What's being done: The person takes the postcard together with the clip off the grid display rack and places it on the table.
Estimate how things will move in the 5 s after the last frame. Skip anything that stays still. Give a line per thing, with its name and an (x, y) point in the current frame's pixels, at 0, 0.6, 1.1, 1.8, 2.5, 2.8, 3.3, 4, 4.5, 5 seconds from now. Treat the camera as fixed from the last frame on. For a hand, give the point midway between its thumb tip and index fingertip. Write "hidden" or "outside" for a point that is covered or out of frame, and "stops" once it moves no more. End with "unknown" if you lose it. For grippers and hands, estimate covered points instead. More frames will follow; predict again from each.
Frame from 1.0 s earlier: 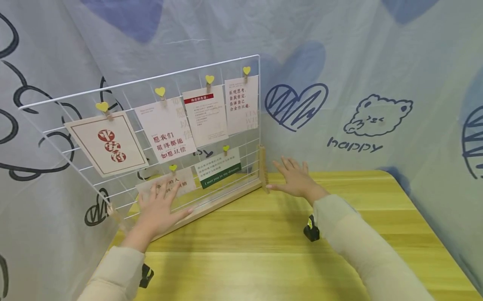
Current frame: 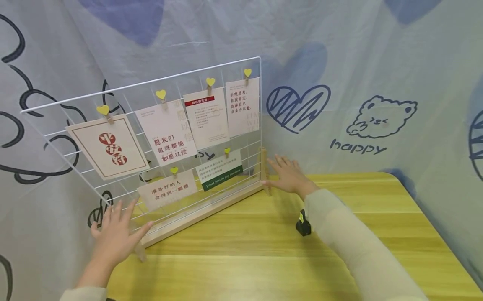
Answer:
left hand: (147, 205) (122, 208) (123, 203) stops
right hand: (262, 169) (257, 165) (255, 159) (252, 155) stops

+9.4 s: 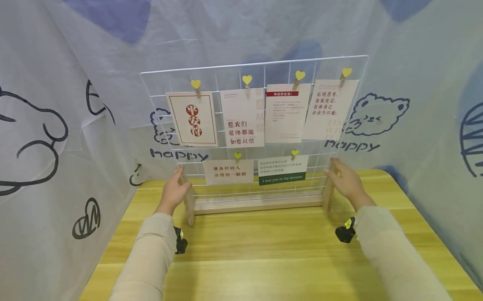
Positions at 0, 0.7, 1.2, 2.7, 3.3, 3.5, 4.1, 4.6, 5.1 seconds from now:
left hand: (188, 172) (189, 172) (184, 170) (181, 161) (180, 158) (179, 156) (181, 149) (180, 146) (181, 143)
right hand: (324, 162) (324, 162) (322, 164) (262, 158) (240, 145) (235, 141) (227, 120) (219, 108) (207, 94)

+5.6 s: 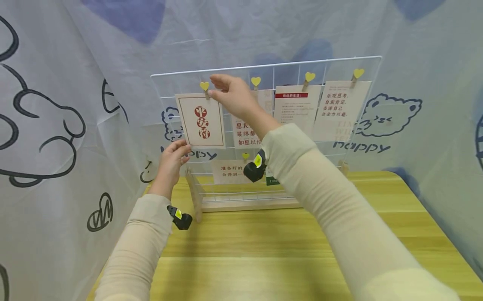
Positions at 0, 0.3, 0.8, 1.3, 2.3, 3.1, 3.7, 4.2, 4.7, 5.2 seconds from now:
white postcard with red border and emblem: (202, 121) (202, 123) (201, 124) (201, 123) (199, 123) (198, 122) (197, 126) (198, 128) (204, 132) (209, 145)
wooden clip with yellow heart: (205, 88) (206, 87) (206, 87) (206, 88) (206, 88) (206, 87) (208, 84) (211, 82) (224, 90) (232, 108)
left hand: (191, 143) (192, 144) (188, 145) (187, 144) (184, 144) (183, 142) (182, 145) (182, 148) (187, 151) (192, 163)
right hand: (209, 87) (207, 86) (206, 84) (203, 86) (206, 87) (207, 87) (207, 83) (211, 81) (223, 89) (232, 106)

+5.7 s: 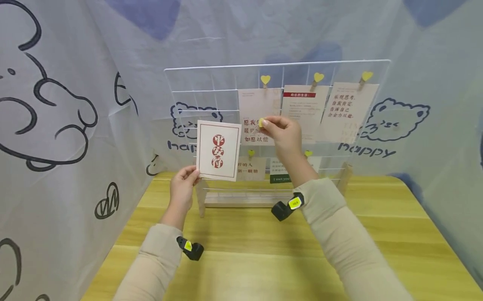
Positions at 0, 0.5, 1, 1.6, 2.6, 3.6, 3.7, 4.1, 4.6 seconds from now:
white postcard with red border and emblem: (218, 150) (221, 160) (219, 171) (217, 185) (214, 211) (208, 228) (207, 229) (207, 231) (207, 233)
wooden clip with yellow heart: (261, 125) (281, 139) (300, 157) (314, 178) (336, 210) (341, 227) (341, 228) (341, 234) (341, 238)
left hand: (199, 168) (202, 176) (201, 187) (201, 201) (200, 225) (194, 242) (194, 243) stops
right hand: (259, 123) (280, 137) (297, 154) (313, 175) (332, 206) (337, 220) (337, 221) (337, 226) (336, 231)

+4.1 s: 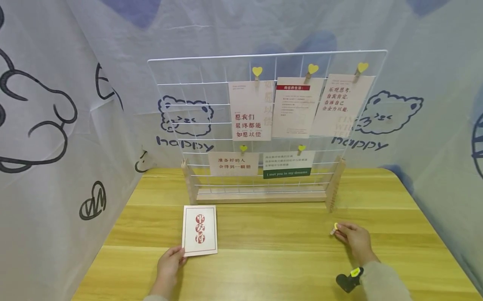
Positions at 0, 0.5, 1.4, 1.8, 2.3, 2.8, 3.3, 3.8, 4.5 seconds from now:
left hand: (186, 244) (186, 245) (184, 247) (183, 249) (180, 249) (184, 240) (188, 235) (194, 221) (199, 206)
right hand: (330, 220) (329, 225) (330, 226) (332, 226) (333, 226) (336, 225) (337, 218) (324, 205) (311, 186)

